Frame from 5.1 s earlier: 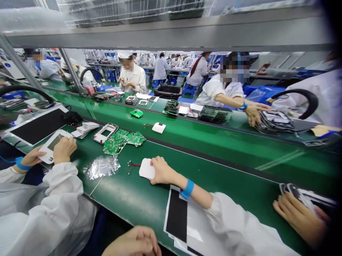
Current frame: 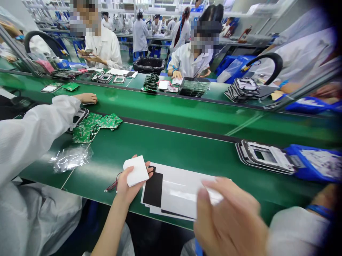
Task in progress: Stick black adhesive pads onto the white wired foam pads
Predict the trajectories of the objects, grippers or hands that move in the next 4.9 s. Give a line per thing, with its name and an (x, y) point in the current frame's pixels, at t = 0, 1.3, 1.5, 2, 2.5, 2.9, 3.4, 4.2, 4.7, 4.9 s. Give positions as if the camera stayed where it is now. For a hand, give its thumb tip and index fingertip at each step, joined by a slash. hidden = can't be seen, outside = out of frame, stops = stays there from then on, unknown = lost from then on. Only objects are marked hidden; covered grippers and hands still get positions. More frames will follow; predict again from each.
stack of white wired foam pads: (136, 171) (137, 170) (138, 171) (138, 171) (152, 197) (159, 208) (162, 215) (162, 212) stops
black adhesive pad: hidden hidden hidden (161, 172) (185, 193) (177, 207) (172, 206) (171, 200) (169, 199) (169, 198)
left hand: (136, 166)/(136, 156) (139, 165)/(134, 156) (139, 166)/(134, 156) (140, 165)/(134, 156) (162, 206)/(160, 183) (171, 219)/(166, 188) (166, 216)/(172, 194) (169, 211)/(173, 194) (165, 208)/(169, 194) (165, 209)/(169, 194)
right hand: (191, 189)/(193, 182) (165, 178)/(164, 181) (165, 177)/(164, 181) (166, 173)/(166, 176) (189, 192)/(191, 192) (184, 200)/(197, 181) (180, 201)/(206, 202) (179, 197)/(203, 203) (176, 199)/(200, 206) (176, 200)/(199, 207)

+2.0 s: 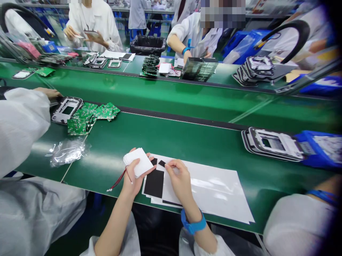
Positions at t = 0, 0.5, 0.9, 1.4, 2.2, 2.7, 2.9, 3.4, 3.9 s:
stack of white wired foam pads: (138, 163) (153, 192) (160, 203) (164, 213) (164, 208) (162, 207) (162, 206) (160, 200) (143, 180)
black adhesive pad: (162, 164) (189, 188) (181, 205) (174, 207) (173, 200) (171, 198) (170, 196) (168, 191) (164, 150)
left hand: (140, 157)/(134, 147) (163, 201)/(162, 176) (173, 215)/(167, 182) (168, 215)/(175, 190) (171, 208)/(175, 188) (167, 204)/(171, 188) (167, 204)/(171, 187) (163, 194)/(165, 181) (148, 174)/(143, 156)
right hand: (167, 163)/(168, 167) (193, 185)/(195, 184) (188, 195)/(202, 174) (183, 198)/(212, 197) (182, 193)/(209, 198) (179, 193)/(206, 200) (179, 194)/(203, 202) (164, 188)/(173, 174) (161, 146)/(165, 152)

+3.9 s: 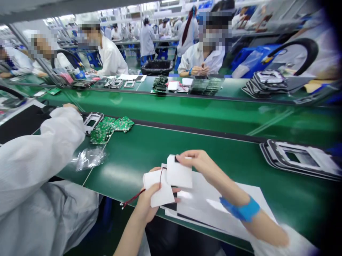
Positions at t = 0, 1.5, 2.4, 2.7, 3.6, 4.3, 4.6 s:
stack of white wired foam pads: (158, 188) (153, 179) (169, 201) (169, 209) stops
white wired foam pad: (180, 172) (169, 143) stops
black adhesive pad: (177, 159) (168, 137) stops
black adhesive pad: hidden hidden (183, 201) (178, 201) (175, 200) (176, 198) (175, 196)
left hand: (162, 181)/(156, 165) (156, 176)/(146, 165) (173, 210)/(176, 184) (170, 208)/(177, 191) (173, 207)/(178, 192) (175, 205)/(180, 192) (174, 204)/(178, 191)
right hand: (174, 155)/(178, 162) (180, 185)/(178, 187) (190, 201)/(191, 207) (186, 200)/(205, 176) (183, 199)/(203, 181) (182, 196)/(201, 183) (183, 195)/(203, 184)

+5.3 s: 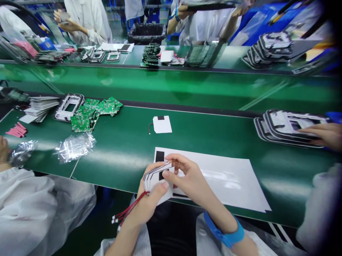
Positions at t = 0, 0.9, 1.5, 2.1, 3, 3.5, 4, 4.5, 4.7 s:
stack of white wired foam pads: (159, 183) (146, 170) (139, 165) (148, 163) (161, 175) (176, 188) (175, 190) stops
black adhesive pad: (164, 174) (160, 116) stops
black adhesive pad: hidden hidden hidden hidden (186, 169) (190, 179) (186, 180) (184, 183) (184, 183)
left hand: (166, 179)/(164, 164) (146, 165)/(142, 153) (138, 159)/(135, 148) (150, 157)/(143, 147) (162, 175)/(158, 154) (172, 172)/(170, 156) (173, 180)/(175, 161) (176, 188)/(176, 163) (176, 186)/(176, 166)
right hand: (162, 171)/(163, 161) (159, 112)/(161, 112) (169, 174)/(168, 176) (176, 174)/(172, 176) (192, 167)/(191, 170) (200, 172)/(213, 152) (190, 176)/(206, 156) (190, 179)/(204, 159) (189, 181)/(205, 160)

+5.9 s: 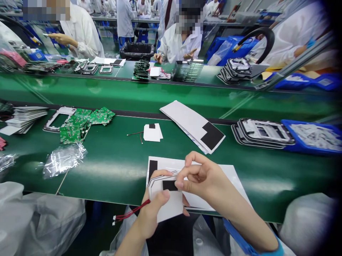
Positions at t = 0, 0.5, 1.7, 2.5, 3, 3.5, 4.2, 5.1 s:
stack of white wired foam pads: (166, 198) (166, 197) (163, 188) (141, 170) (138, 175) (137, 173) (139, 174) (147, 182)
white wired foam pad: hidden hidden hidden (159, 150) (151, 133) stops
black adhesive pad: (170, 186) (170, 185) (163, 173) (162, 138) (156, 130) (151, 124) stops
left hand: (170, 190)/(172, 176) (170, 189)/(173, 172) (165, 174)/(162, 167) (145, 167)/(138, 152) (138, 170)/(135, 158) (138, 167)/(133, 157) (142, 170)/(136, 158) (148, 175)/(146, 160)
right hand: (175, 179)/(189, 168) (172, 180)/(188, 169) (169, 170)/(178, 166) (158, 135)/(164, 142) (151, 124)/(155, 116) (165, 193)/(161, 193) (170, 191)/(168, 193) (183, 178)/(185, 178)

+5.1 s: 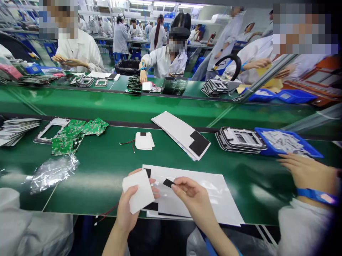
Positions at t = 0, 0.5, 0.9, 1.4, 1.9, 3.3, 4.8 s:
stack of white wired foam pads: (138, 191) (150, 210) (150, 209) (151, 207) (152, 207) (146, 197) (137, 184)
black adhesive pad: (169, 183) (160, 208) (156, 202) (155, 199) (154, 198) (147, 185) (143, 135)
left hand: (139, 183)/(138, 168) (143, 202)/(154, 184) (148, 206)/(157, 187) (153, 205)/(159, 188) (153, 203)/(158, 188) (146, 186)/(150, 177) (135, 176)/(137, 168)
right hand: (171, 185)/(174, 185) (165, 197)/(176, 163) (157, 191)/(173, 170) (158, 191)/(172, 170) (158, 192)/(171, 170) (152, 182)/(163, 175) (160, 207)/(154, 202)

